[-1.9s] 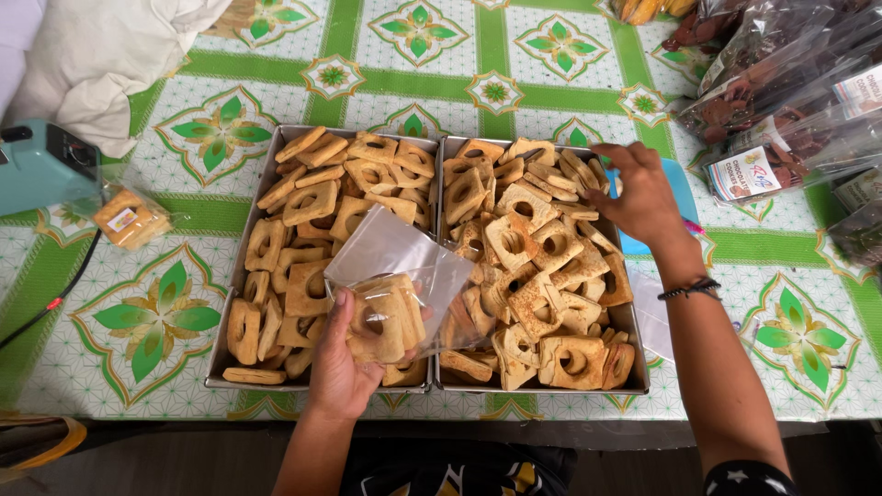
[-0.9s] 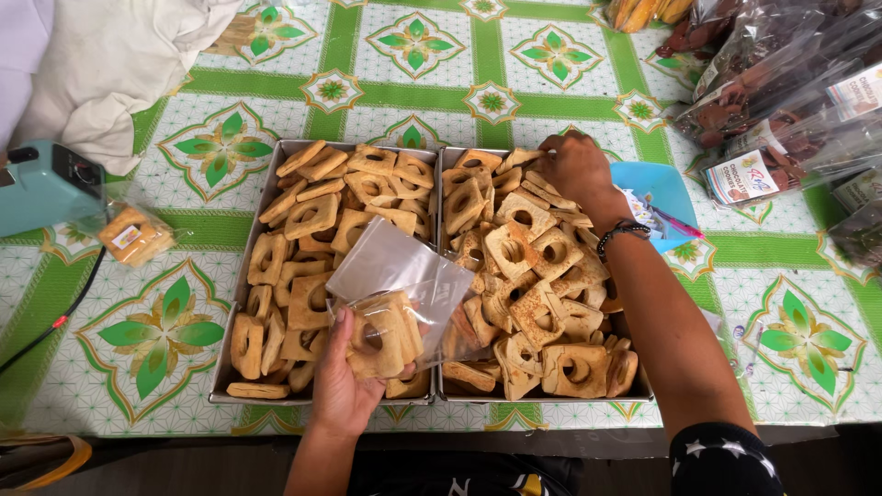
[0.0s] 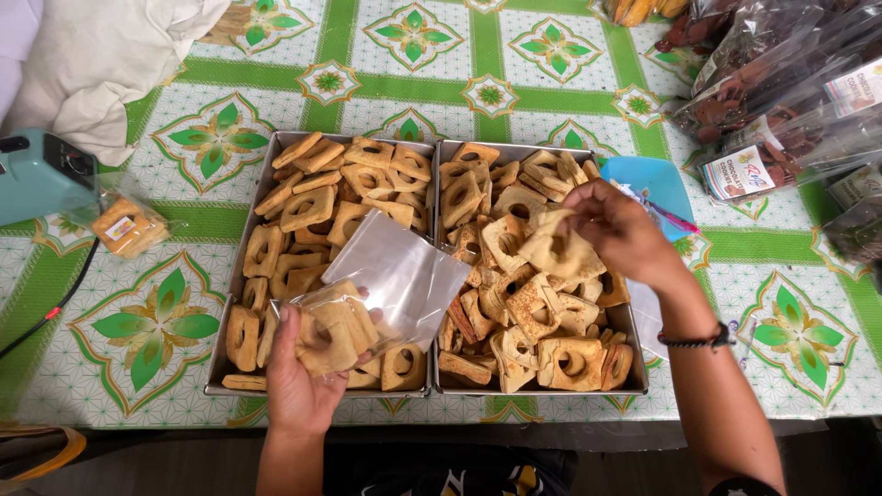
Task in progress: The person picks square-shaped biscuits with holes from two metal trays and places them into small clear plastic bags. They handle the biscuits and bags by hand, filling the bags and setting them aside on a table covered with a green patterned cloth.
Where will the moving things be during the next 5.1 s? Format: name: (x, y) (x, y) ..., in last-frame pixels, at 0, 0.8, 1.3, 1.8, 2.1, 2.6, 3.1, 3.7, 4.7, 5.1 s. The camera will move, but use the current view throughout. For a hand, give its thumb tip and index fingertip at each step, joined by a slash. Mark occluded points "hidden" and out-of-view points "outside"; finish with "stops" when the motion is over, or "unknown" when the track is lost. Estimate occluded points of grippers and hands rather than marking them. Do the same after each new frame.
clear plastic bag of biscuits: (332, 328) (342, 331) (342, 331) (346, 331) (352, 336) (351, 336) (353, 337) (353, 338) (352, 326) (357, 323)
square biscuit with hole: hidden hidden (578, 286) (547, 303) (557, 311) stops
cracked square biscuit: (515, 357) (515, 357) (515, 357) (515, 357) (515, 357) (515, 355) (513, 257) (513, 257) hidden hidden
left hand: (282, 310)/(339, 288) (291, 311)/(346, 293) (290, 312)/(346, 292) (296, 311)/(351, 291) (306, 316)/(363, 297) (304, 314)/(359, 297) (305, 316)/(358, 297) (305, 318)/(360, 297) (300, 306)/(356, 286) (307, 304)/(363, 285)
right hand: (573, 225)/(566, 206) (565, 256)/(566, 228) (569, 291)/(561, 249) (557, 350)/(545, 322) (525, 385)/(494, 339) (526, 348)/(519, 332) (522, 386)/(502, 362) (505, 388)/(510, 370) (590, 272)/(591, 259) (551, 260)/(561, 240)

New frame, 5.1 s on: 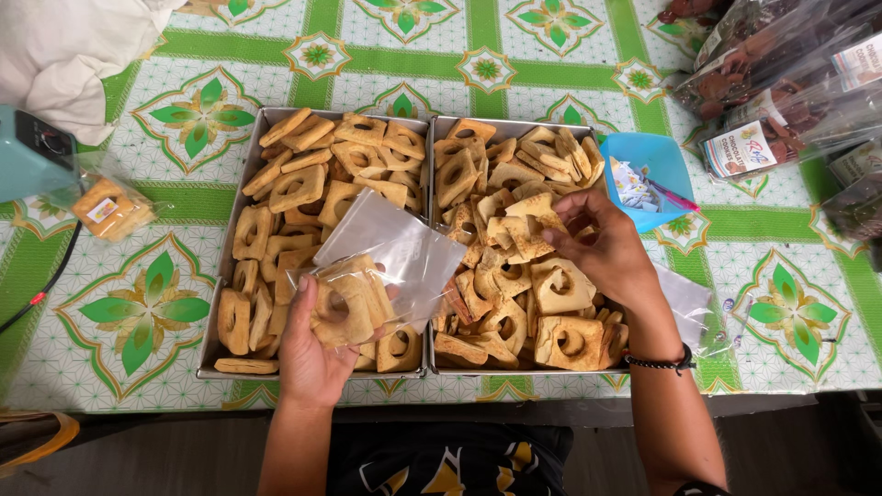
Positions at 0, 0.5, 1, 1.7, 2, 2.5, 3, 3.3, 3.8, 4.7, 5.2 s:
clear plastic bag of biscuits: (350, 300) (349, 301) (339, 306) (338, 313) (341, 314) (346, 305) (345, 312) (356, 308) (355, 312) (366, 311) (368, 311)
golden square biscuit: (535, 220) (576, 192) (543, 183) stops
speckled square biscuit: hidden hidden hidden (523, 249) (540, 242) (573, 227) stops
browned square biscuit: (613, 342) (613, 342) (613, 342) (613, 342) (613, 342) (613, 342) (613, 342) (617, 333) (538, 260) (526, 264) (526, 264)
left hand: (298, 281)/(356, 262) (296, 281)/(352, 263) (285, 286)/(341, 268) (288, 294)/(346, 274) (290, 293)/(346, 274) (286, 289)/(351, 268) (288, 291)/(349, 272) (302, 288)/(359, 270) (306, 292)/(361, 274) (318, 289)/(369, 271) (321, 288)/(375, 270)
right hand: (549, 237)/(560, 216) (574, 205)/(587, 187) (532, 267)/(533, 247) (547, 249)/(536, 251) (564, 236)/(547, 242) (551, 255)/(578, 240) (606, 323)/(601, 279) (607, 346)/(603, 316) (543, 260)/(543, 220) (610, 336)/(603, 311) (607, 336)/(608, 320)

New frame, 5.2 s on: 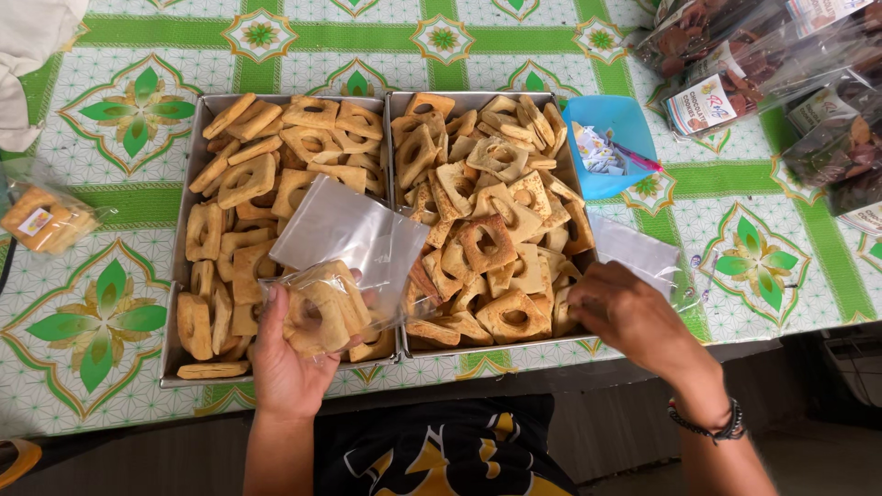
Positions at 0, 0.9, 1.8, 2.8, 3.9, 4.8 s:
pale cracked square biscuit: (565, 309) (541, 256) (535, 264) (527, 237) (493, 248) (479, 264)
right hand: (573, 310)/(572, 294) (524, 265)/(531, 258) (545, 286)/(565, 247) (533, 257)/(549, 234) (502, 276)/(526, 235) (499, 255)/(498, 239)

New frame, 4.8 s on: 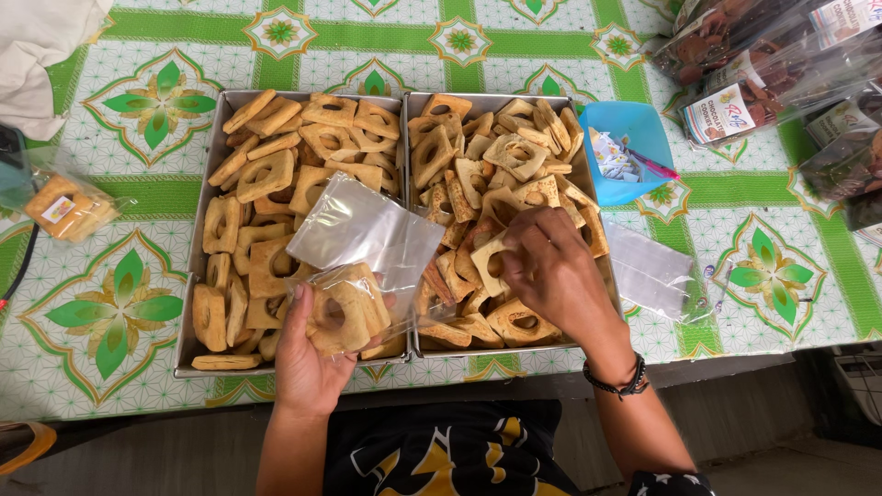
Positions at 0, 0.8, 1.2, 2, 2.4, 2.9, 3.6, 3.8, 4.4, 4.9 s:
clear plastic bag of biscuits: (347, 309) (347, 309) (348, 308) (346, 307) (345, 306) (353, 302) (381, 269) (388, 266) (377, 267) (392, 268)
pale cracked square biscuit: (493, 263) (507, 274) (505, 269) (500, 274) (499, 262) (502, 264) (536, 232) (527, 232) (535, 238) (493, 257)
left hand: (293, 288)/(353, 268) (293, 288)/(350, 268) (295, 289)/(346, 267) (292, 287)/(349, 267) (291, 286)/(350, 266) (296, 281)/(356, 259) (342, 258)/(358, 235) (349, 255)/(357, 230) (333, 251)/(355, 228) (363, 256)/(369, 227)
right hand: (513, 254)/(513, 238) (514, 270)/(522, 249) (510, 270)/(515, 239) (509, 281)/(514, 237) (509, 269)/(508, 232) (555, 255)/(554, 221) (546, 236)/(553, 220) (538, 234)/(545, 218) (557, 245)/(549, 216) (527, 258)/(529, 240)

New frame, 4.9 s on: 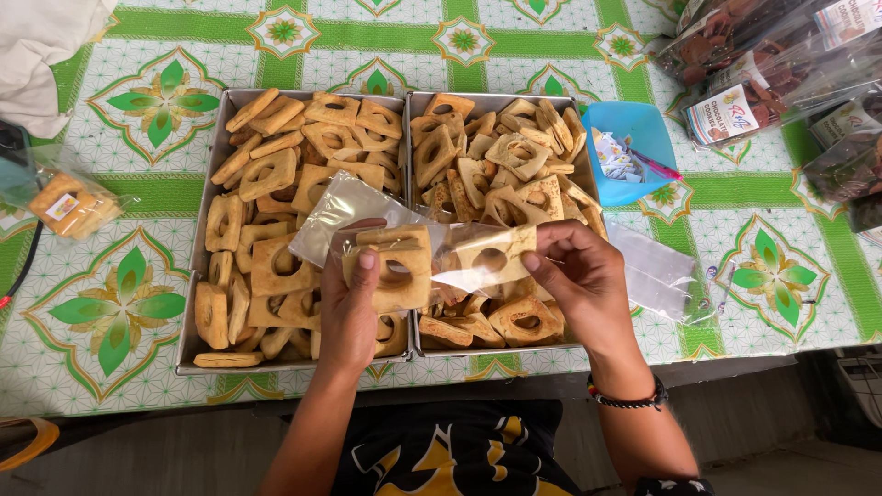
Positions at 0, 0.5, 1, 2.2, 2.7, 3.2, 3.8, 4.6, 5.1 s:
clear plastic bag of biscuits: (394, 267) (383, 263) (404, 273) (382, 231) (297, 253) (283, 234) (277, 217) (285, 230) (264, 252)
pale cracked square biscuit: (495, 256) (547, 231) (482, 267) (522, 219) (521, 114) hidden hidden hidden hidden
light square biscuit: hidden hidden hidden hidden hidden hidden hidden (510, 79) (482, 96)
left hand: (365, 255)/(371, 226) (342, 250)/(362, 226) (373, 259)/(390, 233) (332, 208)/(365, 194) (222, 239)/(273, 210) (204, 216)/(265, 196) (210, 194)/(272, 187) (217, 206)/(268, 195) (192, 232)/(251, 216)
right hand: (529, 258)/(531, 240) (574, 244)/(591, 231) (515, 272)/(522, 256) (517, 231)/(535, 191) (513, 125)/(513, 91) (474, 138)/(462, 125) (467, 159)/(453, 142) (531, 63)/(537, 50) (474, 101)/(478, 90)

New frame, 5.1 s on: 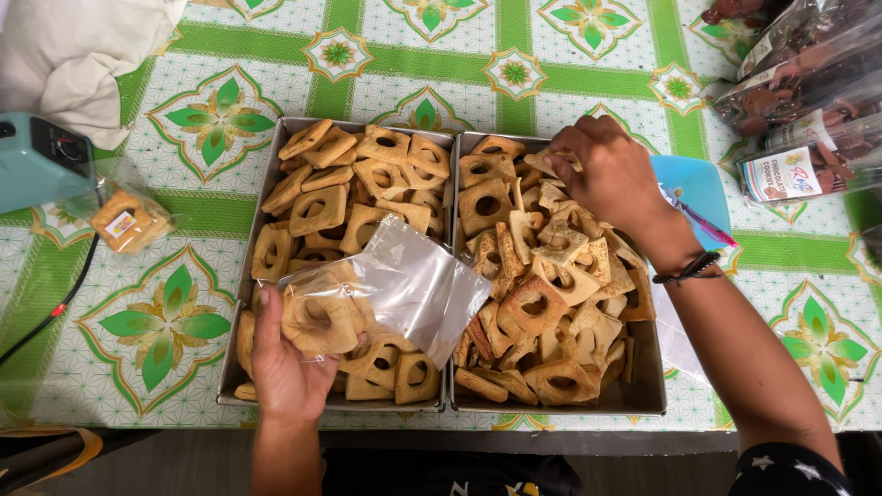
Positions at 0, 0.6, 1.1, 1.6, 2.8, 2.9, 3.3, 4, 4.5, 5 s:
clear plastic bag of biscuits: (325, 311) (329, 316) (323, 325) (336, 324) (343, 327) (343, 327) (350, 326) stops
light square biscuit: (554, 163) (563, 147) hidden hidden hidden hidden hidden hidden hidden hidden
tan square biscuit: hidden hidden hidden (628, 230) (609, 235) (608, 234) (623, 263) (630, 257) (627, 265) (626, 267)
left hand: (262, 293)/(314, 271) (266, 296)/(313, 277) (261, 308)/(305, 284) (276, 306)/(320, 278) (283, 308)/(333, 284) (283, 308)/(332, 284) (290, 306)/(334, 284) (294, 308)/(338, 284) stops
right hand: (545, 166)/(551, 155) (579, 148)/(583, 120) (631, 239)/(625, 214) (631, 244)/(625, 212) (631, 251)/(641, 213) (632, 251)/(640, 212) (633, 285)/(620, 232) (651, 270)/(640, 222) (638, 253)/(643, 235) (624, 256)/(622, 235)

